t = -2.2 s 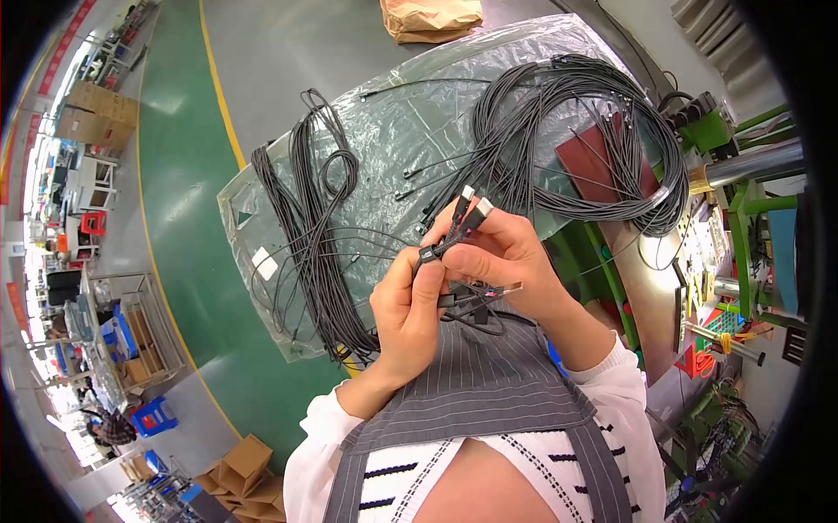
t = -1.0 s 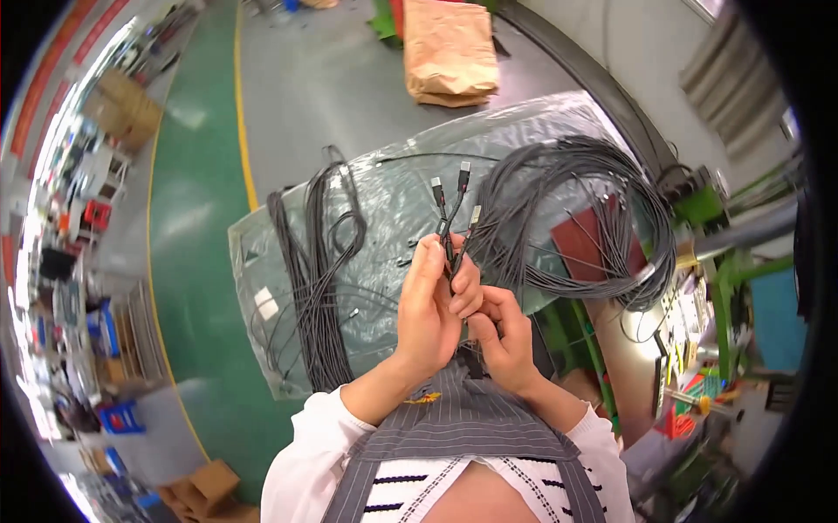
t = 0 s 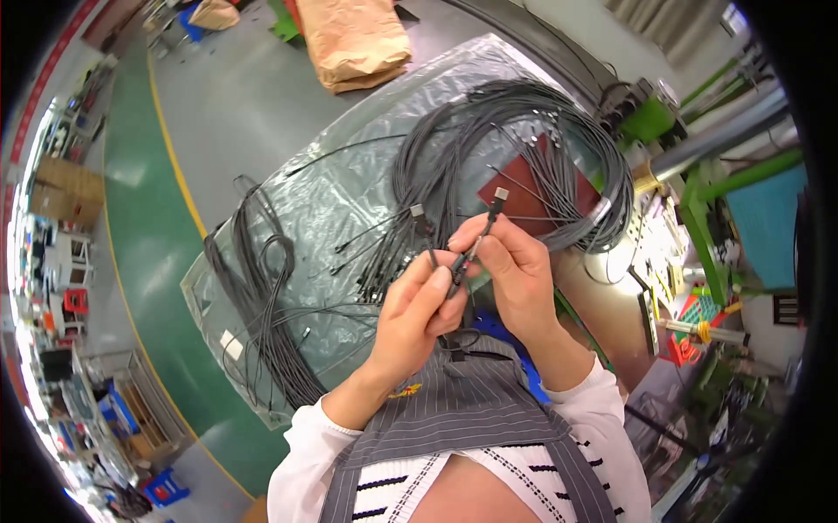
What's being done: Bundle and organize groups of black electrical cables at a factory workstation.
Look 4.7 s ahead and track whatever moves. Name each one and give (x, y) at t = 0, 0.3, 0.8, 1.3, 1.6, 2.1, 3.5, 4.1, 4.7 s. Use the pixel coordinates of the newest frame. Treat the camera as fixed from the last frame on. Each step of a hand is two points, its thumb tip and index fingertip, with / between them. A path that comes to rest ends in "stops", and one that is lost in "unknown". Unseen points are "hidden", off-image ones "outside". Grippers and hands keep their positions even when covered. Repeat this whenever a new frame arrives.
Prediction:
black multi-connector cable: (458, 265) (476, 265) (513, 328) (616, 296) (626, 280) (618, 304) (609, 300) (627, 318) (623, 321)
yellow-handled cutting pliers: hidden hidden (658, 283) (658, 283) (658, 283) (658, 283) (663, 312) stops
blue plastic stool: (508, 343) (508, 343) (508, 343) (527, 387) hidden hidden hidden hidden hidden
left hand: (446, 270)/(468, 263) (477, 268)/(483, 263) (562, 308)/(561, 317) (668, 275)/(664, 287) (670, 257)/(670, 265) (654, 294)/(653, 298) (654, 264)/(657, 270) (665, 287)/(659, 296) (662, 285)/(659, 289)
right hand: (488, 242)/(464, 241) (520, 251)/(501, 248) (538, 340)/(520, 343) (537, 350)/(542, 348) (571, 323)/(572, 319) (585, 385)/(580, 377) (646, 322)/(646, 316) (650, 318)/(657, 316) (646, 315)/(655, 313)

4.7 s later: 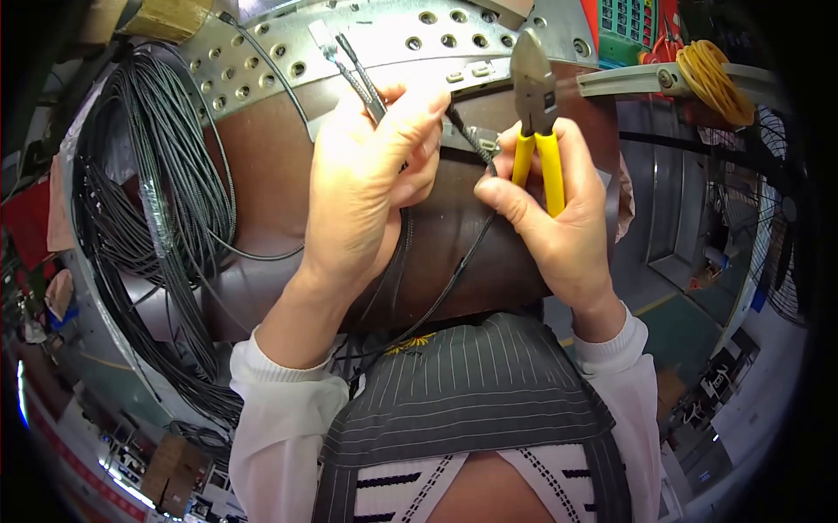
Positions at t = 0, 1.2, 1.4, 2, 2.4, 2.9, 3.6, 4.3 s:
black multi-connector cable: (484, 170) (224, 243) (333, 75) (308, 345) (308, 345) (308, 345) hidden hidden
yellow-handled cutting pliers: (537, 137) (515, 264) (528, 288) (479, 276) (792, 236) (638, 55) hidden hidden
left hand: (427, 93)/(440, 103) (136, 100)/(138, 89) outside (307, 445)/(303, 424) (277, 449)/(271, 425) (295, 426)/(284, 405) (354, 516)/(335, 512) outside
right hand: (483, 186)/(511, 145) (477, 280)/(477, 218) (512, 277)/(485, 225) (477, 202)/(445, 208) (785, 194)/(783, 154) outside outside/(284, 513) outside

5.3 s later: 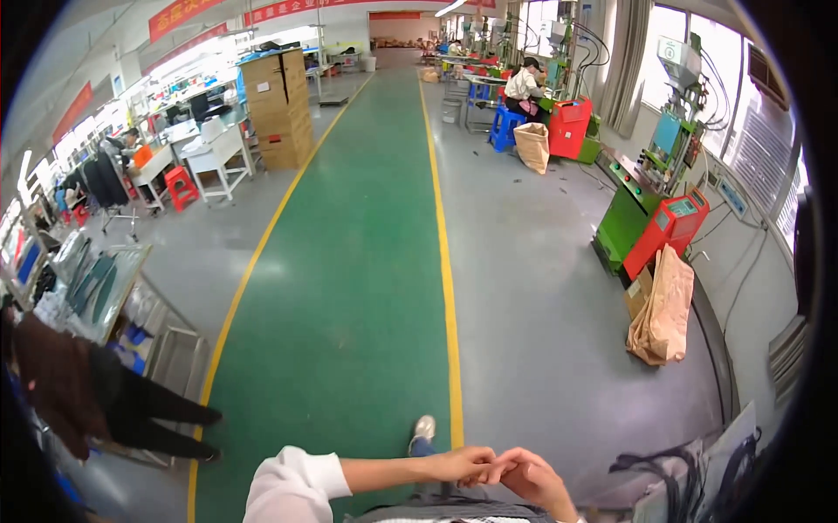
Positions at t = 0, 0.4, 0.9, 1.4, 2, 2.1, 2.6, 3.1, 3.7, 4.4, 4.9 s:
left hand: (488, 466)/(488, 471) (412, 272)/(408, 276) (446, 175)/(447, 171) (393, 127)/(391, 127) (405, 101)/(404, 101) (399, 96)/(397, 97) (394, 86)/(392, 87) (390, 79)/(391, 80) (406, 73)/(407, 74) (397, 67)/(396, 68) (396, 64)/(395, 65)
right hand: (524, 466)/(489, 464) (412, 258)/(397, 260) (446, 156)/(440, 158) (391, 114)/(386, 116) (408, 91)/(404, 92) (400, 88)/(397, 89) (394, 81)/(392, 82) (390, 72)/(387, 74) (406, 66)/(404, 68) (396, 62)/(394, 63) (396, 59)/(394, 60)

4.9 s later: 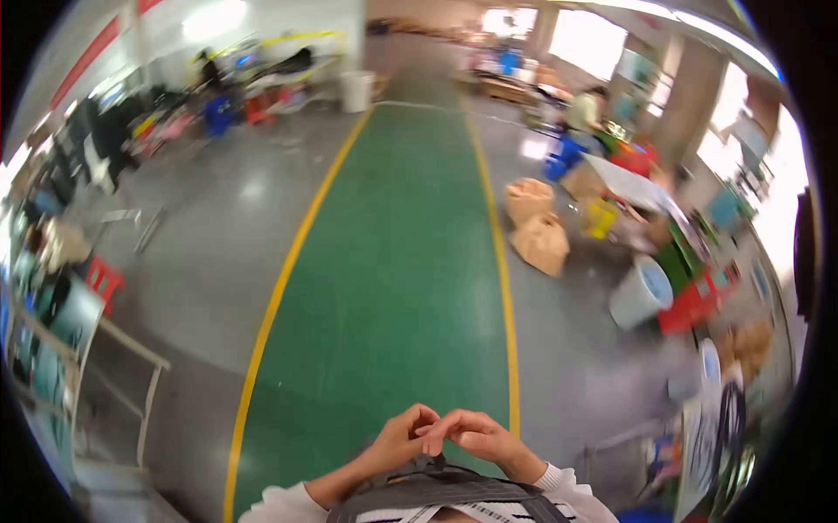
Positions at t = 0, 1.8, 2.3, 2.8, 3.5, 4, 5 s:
left hand: (442, 435)/(438, 422) (436, 97)/(434, 99) (410, 101)/(410, 102) (444, 72)/(444, 74) (456, 55)/(457, 56) (446, 47)/(447, 48) (459, 43)/(458, 43)
right hand: (469, 435)/(440, 434) (496, 148)/(497, 149) (484, 119)/(484, 121) (471, 93)/(470, 94) (456, 48)/(454, 49) (447, 43)/(445, 44) (459, 39)/(458, 39)

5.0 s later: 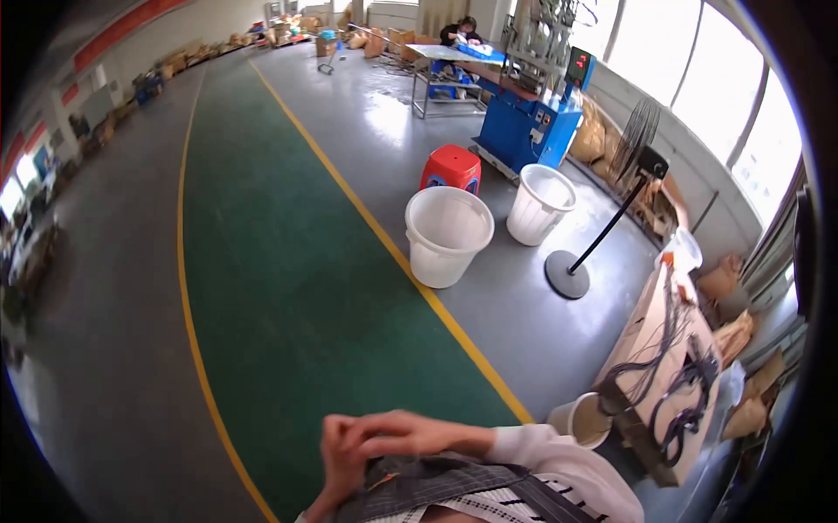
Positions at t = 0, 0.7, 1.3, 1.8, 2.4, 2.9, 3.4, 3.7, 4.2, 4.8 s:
left hand: (372, 432)/(360, 427) (321, 142)/(322, 147) (387, 22)/(400, 26) (402, 53)/(403, 54) (428, 54)/(428, 54) (435, 69)/(432, 70) stops
right hand: (370, 454)/(356, 453) (366, 127)/(360, 132) (445, 199)/(443, 201) (436, 64)/(435, 66) (495, 61)/(494, 63) (499, 67)/(500, 67) (498, 63)/(497, 61) (499, 61)/(499, 61) (499, 64)/(498, 64) (495, 53)/(494, 54)

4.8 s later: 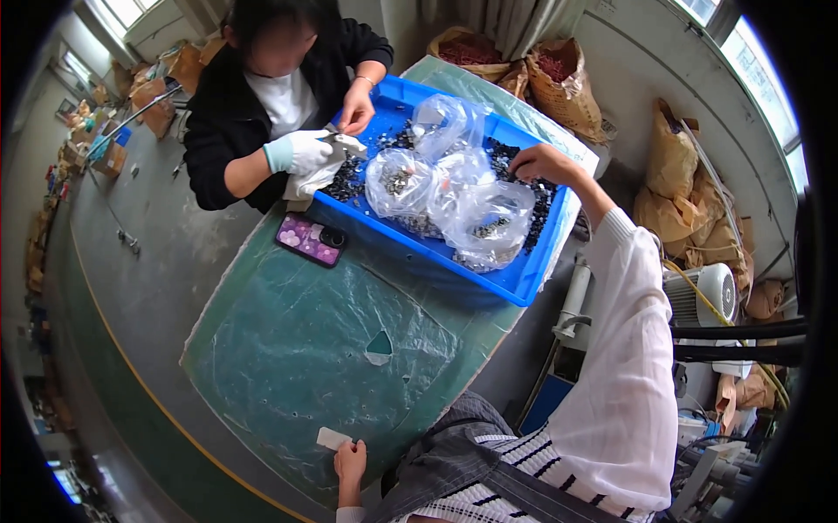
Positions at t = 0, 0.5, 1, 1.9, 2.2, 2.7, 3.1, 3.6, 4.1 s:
black-handled cutting pliers: (513, 170) (526, 145) (433, 282) (388, 381) (399, 365) (395, 356) (393, 355) (393, 354) (336, 448)
left hand: (360, 441)/(357, 449) (358, 441)/(356, 449) (358, 441)/(355, 448) (359, 437)/(357, 445) (361, 436)/(360, 444) (357, 439)/(357, 447) (357, 438)/(356, 445) (358, 439)/(357, 446) (353, 479)/(358, 475)
right hand: (520, 175)/(514, 174) (544, 134)/(536, 131) (477, 273)/(466, 266) (405, 391)/(386, 372) (413, 372)/(402, 356) (405, 362)/(397, 346) (402, 362)/(397, 345) (399, 364)/(396, 344) (331, 445)/(328, 444)

